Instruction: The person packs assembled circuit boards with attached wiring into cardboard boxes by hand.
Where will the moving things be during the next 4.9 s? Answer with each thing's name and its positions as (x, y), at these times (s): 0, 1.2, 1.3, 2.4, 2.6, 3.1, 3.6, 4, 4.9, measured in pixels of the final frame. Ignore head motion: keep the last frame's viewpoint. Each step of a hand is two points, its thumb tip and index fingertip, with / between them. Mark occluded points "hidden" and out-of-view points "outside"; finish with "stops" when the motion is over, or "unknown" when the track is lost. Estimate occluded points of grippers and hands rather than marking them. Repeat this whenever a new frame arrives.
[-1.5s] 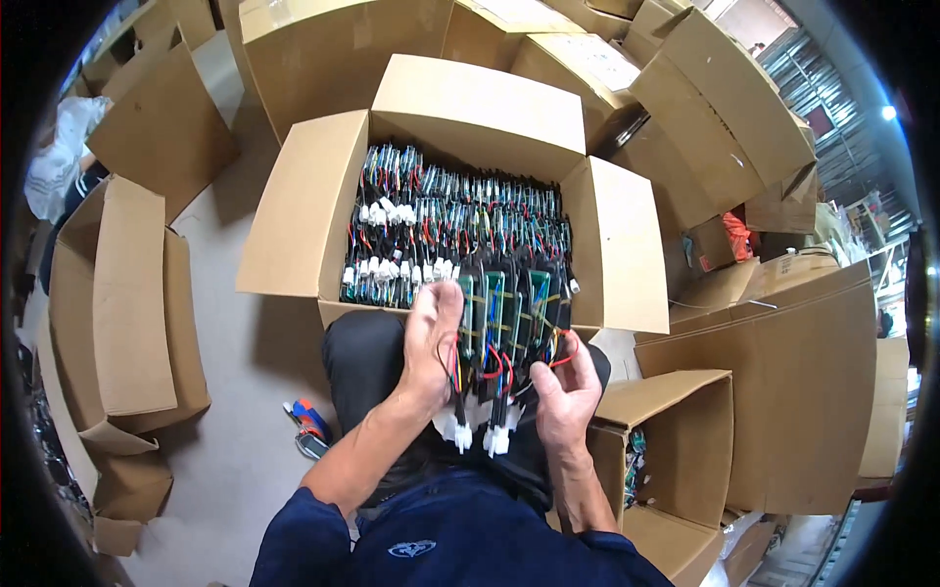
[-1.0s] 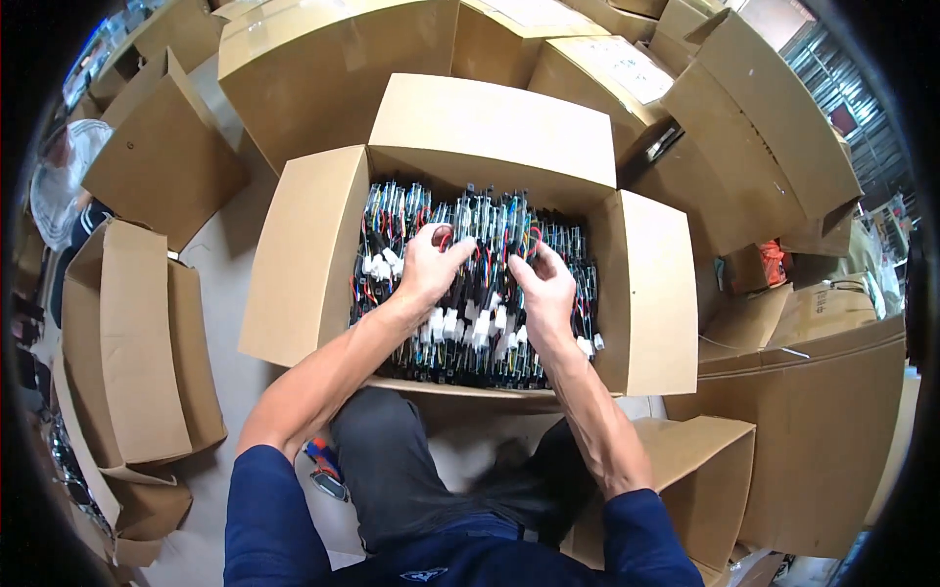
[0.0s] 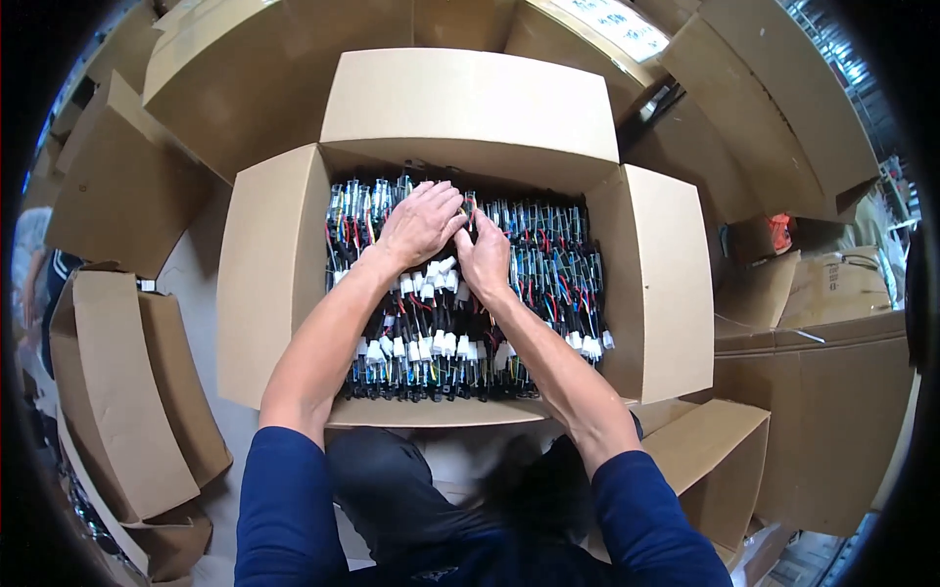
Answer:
bunch of green circuit boards with wires: hidden hidden hidden hidden (624, 479) (719, 511) (715, 534) (717, 530) (704, 538)
left hand: (462, 220)/(459, 196) (531, 415)/(525, 398) (533, 415)/(527, 398) (536, 418)/(528, 397) (545, 423)/(536, 400) (640, 491)/(643, 482) (713, 499)/(727, 516) (722, 493)/(729, 504) (700, 502)/(707, 512)
right hand: (459, 228)/(470, 214) (702, 475)/(701, 471) (676, 480)/(677, 477) (606, 462)/(620, 456) (623, 477)/(634, 470) (742, 515)/(752, 514) (652, 568)/(661, 565) outside/(718, 577) (701, 550)/(727, 541)

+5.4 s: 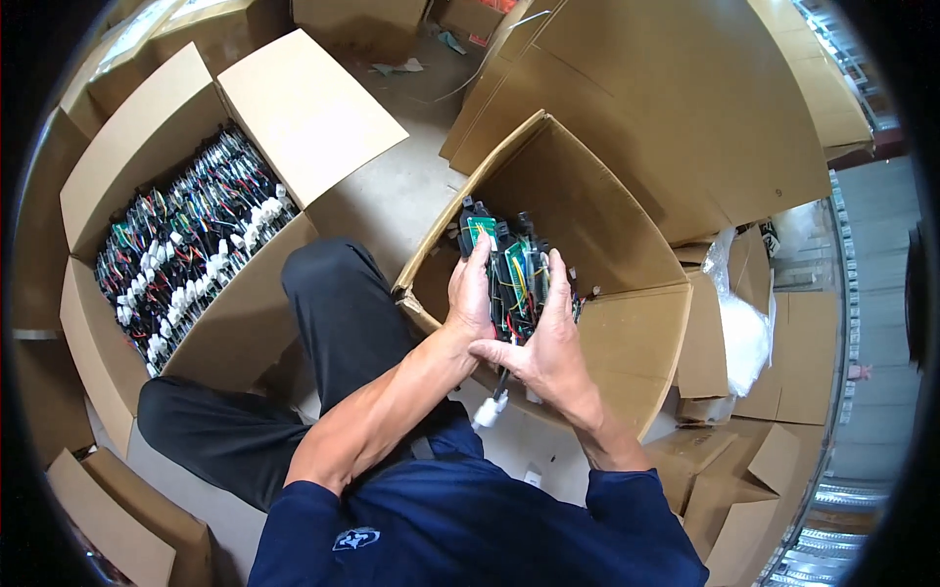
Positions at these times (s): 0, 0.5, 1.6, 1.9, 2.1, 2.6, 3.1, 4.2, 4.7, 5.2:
bunch of green circuit boards with wires: (513, 279) (556, 264) (406, 178) (399, 235) (362, 233) (363, 270) (267, 315) (174, 192) (182, 182) (175, 173)
green circuit board with wires: hidden hidden hidden hidden hidden (562, 266) (318, 289) hidden hidden hidden
left hand: (479, 233)/(511, 238) (482, 234)/(516, 234) (314, 197)/(372, 172) (333, 240)/(412, 209) (329, 250)/(387, 213) (293, 257)/(371, 227) (214, 318)/(261, 286) (149, 207)/(160, 222) (177, 191)/(175, 206) (175, 193)/(170, 170)
right hand: (477, 343)/(556, 249) (557, 296)/(579, 263) (450, 230)/(493, 144) (482, 266)/(482, 266) (479, 328)/(480, 318) (552, 269)/(557, 259) (363, 321)/(330, 286) (186, 181)/(192, 163) (183, 179)/(196, 151) (182, 178)/(189, 153)

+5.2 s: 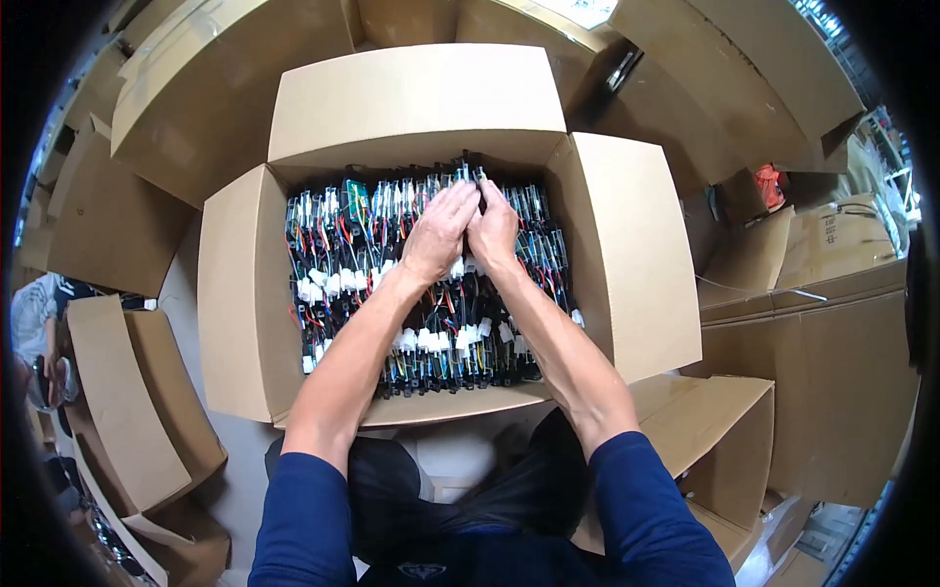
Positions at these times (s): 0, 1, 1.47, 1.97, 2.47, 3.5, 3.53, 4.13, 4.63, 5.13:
bunch of green circuit boards with wires: hidden hidden hidden hidden hidden (754, 472) (760, 475) (714, 543) (719, 522) (702, 529)
left hand: (460, 218)/(469, 190) (455, 182)/(446, 170) (533, 347)/(522, 333) (522, 387)/(516, 373) (553, 405)/(537, 382) (584, 396)/(576, 380) (586, 392)/(582, 378) (699, 504)/(710, 510) (707, 494)/(721, 497) (702, 479)/(713, 491)
right hand: (470, 201)/(487, 177) (474, 218)/(486, 190) (692, 372)/(681, 334) (628, 446)/(647, 430) (612, 421)/(614, 402) (732, 489)/(736, 475) (739, 490)/(742, 477) (730, 561)/(756, 520) (759, 537)/(780, 495) (710, 580)/(729, 556)

